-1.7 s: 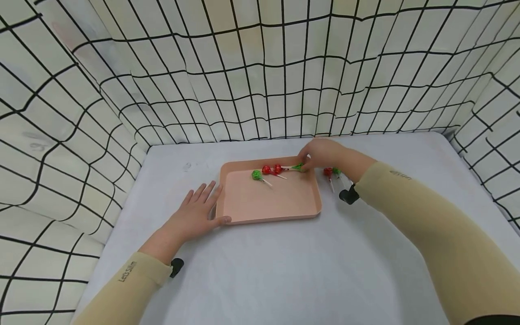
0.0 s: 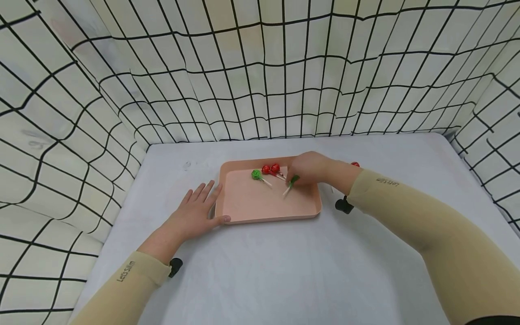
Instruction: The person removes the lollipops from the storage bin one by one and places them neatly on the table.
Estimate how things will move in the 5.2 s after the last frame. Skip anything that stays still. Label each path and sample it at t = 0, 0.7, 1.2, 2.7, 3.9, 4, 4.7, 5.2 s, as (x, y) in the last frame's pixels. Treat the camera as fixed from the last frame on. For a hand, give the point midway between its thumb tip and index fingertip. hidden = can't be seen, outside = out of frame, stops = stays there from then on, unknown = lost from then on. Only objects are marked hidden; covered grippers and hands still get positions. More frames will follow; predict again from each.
green lollipop: (293, 181) (292, 182) (292, 181) (347, 162) (375, 173) stops
right hand: (281, 186) (283, 182) (283, 182) (337, 163) (361, 170) stops

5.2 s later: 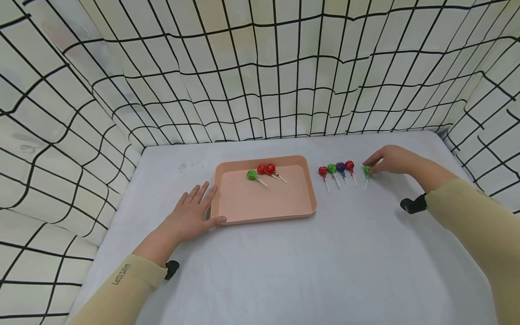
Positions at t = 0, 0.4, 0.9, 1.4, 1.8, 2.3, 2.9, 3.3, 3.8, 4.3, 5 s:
green lollipop: (367, 170) (360, 166) (357, 165) (357, 164) (357, 163) (356, 159) (357, 164) stops
right hand: (354, 170) (347, 165) (345, 164) (344, 163) (343, 162) (339, 163) (344, 163) (344, 163) (344, 162) (339, 158) (299, 157)

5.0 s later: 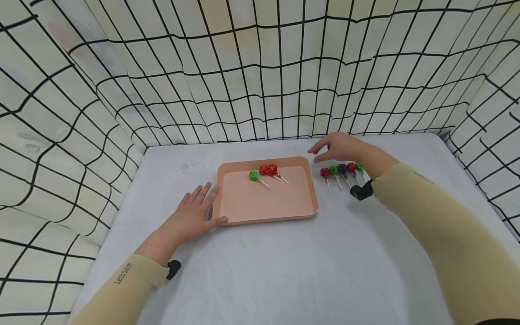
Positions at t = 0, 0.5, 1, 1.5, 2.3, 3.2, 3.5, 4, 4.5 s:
red lollipop: (273, 170) (273, 170) (271, 171) (270, 172) (283, 174) (283, 173) (283, 174) stops
right hand: (301, 158) (275, 162) (265, 169) (262, 170) (273, 174) (270, 177) (272, 176) (274, 176) (276, 175)

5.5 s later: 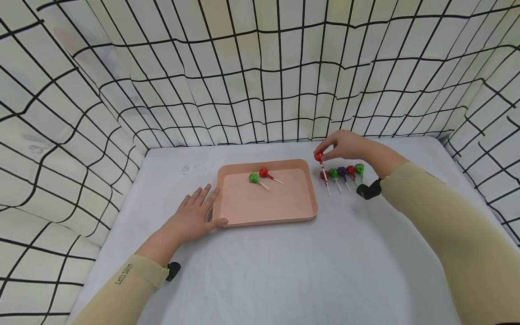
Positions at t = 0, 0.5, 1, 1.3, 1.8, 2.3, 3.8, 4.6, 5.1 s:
red lollipop: (318, 157) (355, 159) (369, 164) stops
right hand: (307, 157) (342, 159) (356, 163) (356, 166) (355, 167) (356, 162) (295, 162) (262, 169) (258, 172)

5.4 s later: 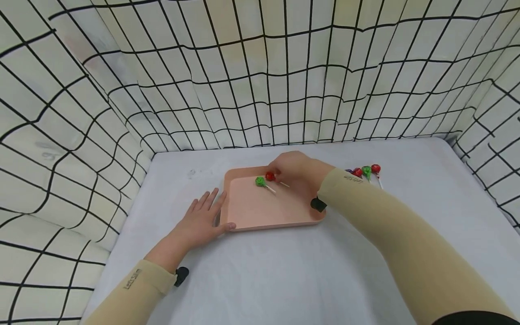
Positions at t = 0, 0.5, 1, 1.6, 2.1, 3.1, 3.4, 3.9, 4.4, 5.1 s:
red lollipop: (271, 176) (275, 178) (283, 182) (286, 183) (285, 177) (321, 160) (343, 159) (377, 158) (388, 163) (384, 168)
right hand: (262, 178) (266, 180) (274, 184) (274, 185) (273, 178) (307, 161) (329, 159) (361, 159) (372, 163) (369, 168)

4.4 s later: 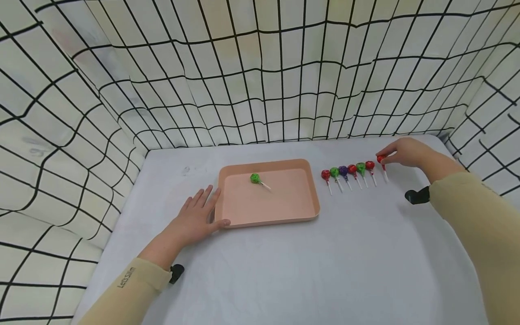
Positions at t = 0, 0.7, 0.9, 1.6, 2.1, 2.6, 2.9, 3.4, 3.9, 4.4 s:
right hand: (366, 160) (363, 165) (363, 165) (361, 159) (348, 158) (323, 162) (309, 163) (287, 168) (267, 172) (247, 176)

